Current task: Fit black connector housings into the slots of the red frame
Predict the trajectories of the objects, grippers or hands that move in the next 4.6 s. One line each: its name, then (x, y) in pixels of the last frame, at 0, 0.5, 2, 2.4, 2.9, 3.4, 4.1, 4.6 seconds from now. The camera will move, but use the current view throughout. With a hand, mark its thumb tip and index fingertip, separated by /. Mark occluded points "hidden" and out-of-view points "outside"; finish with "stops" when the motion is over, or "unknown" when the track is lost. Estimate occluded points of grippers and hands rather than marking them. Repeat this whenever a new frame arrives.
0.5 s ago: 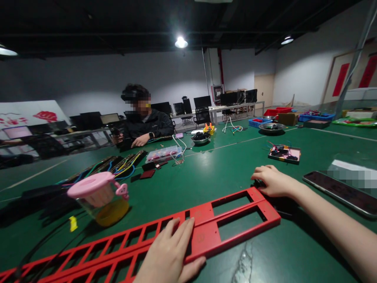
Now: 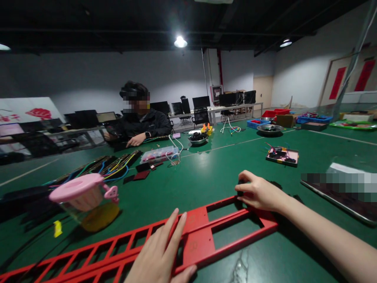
black connector housing: (242, 191) (232, 201) (225, 210) (225, 211) (223, 211) (224, 211) (226, 208) (226, 209)
left hand: (190, 263)/(185, 220) (192, 268)/(193, 229) (192, 270)/(196, 233) stops
right hand: (242, 198)/(238, 195) (226, 212)/(221, 202) (224, 222)/(215, 208) (224, 220)/(213, 208) (223, 217)/(213, 210) (222, 216)/(212, 210) (222, 216)/(215, 200) (222, 214)/(216, 204)

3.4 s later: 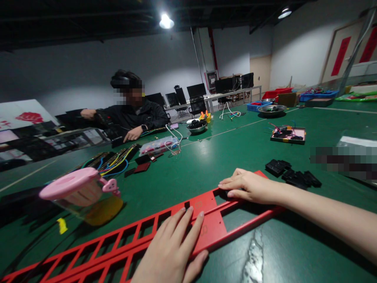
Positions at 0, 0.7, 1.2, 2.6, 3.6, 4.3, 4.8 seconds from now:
right hand: (229, 199)/(217, 193) (229, 198)/(219, 183) (228, 197)/(220, 188) stops

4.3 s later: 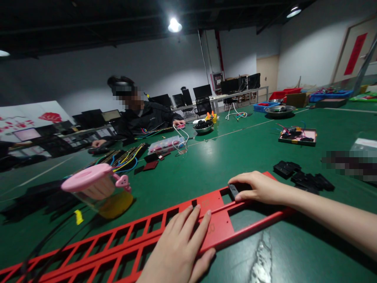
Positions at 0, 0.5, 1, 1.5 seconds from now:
left hand: (209, 250)/(210, 216) (211, 252)/(210, 216) (212, 254)/(217, 220) (212, 254)/(216, 219)

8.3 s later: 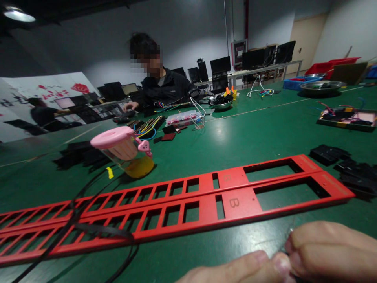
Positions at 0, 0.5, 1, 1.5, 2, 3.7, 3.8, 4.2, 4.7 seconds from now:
black connector housing: hidden hidden hidden hidden (282, 202) (295, 222) (294, 220) (286, 186) (277, 167)

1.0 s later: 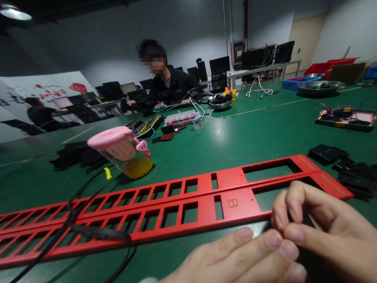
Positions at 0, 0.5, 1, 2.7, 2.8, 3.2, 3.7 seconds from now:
black connector housing: hidden hidden (281, 203) (294, 223) (293, 221) (285, 186) (276, 167)
left hand: (263, 279)/(296, 270) (257, 262)/(277, 245) (259, 265)/(277, 248) unknown
right hand: (281, 226)/(297, 229) (274, 192)/(277, 200) (275, 212)/(265, 207) (282, 244)/(285, 255) (280, 242)/(283, 253) (280, 199)/(265, 183) (271, 177)/(270, 156)

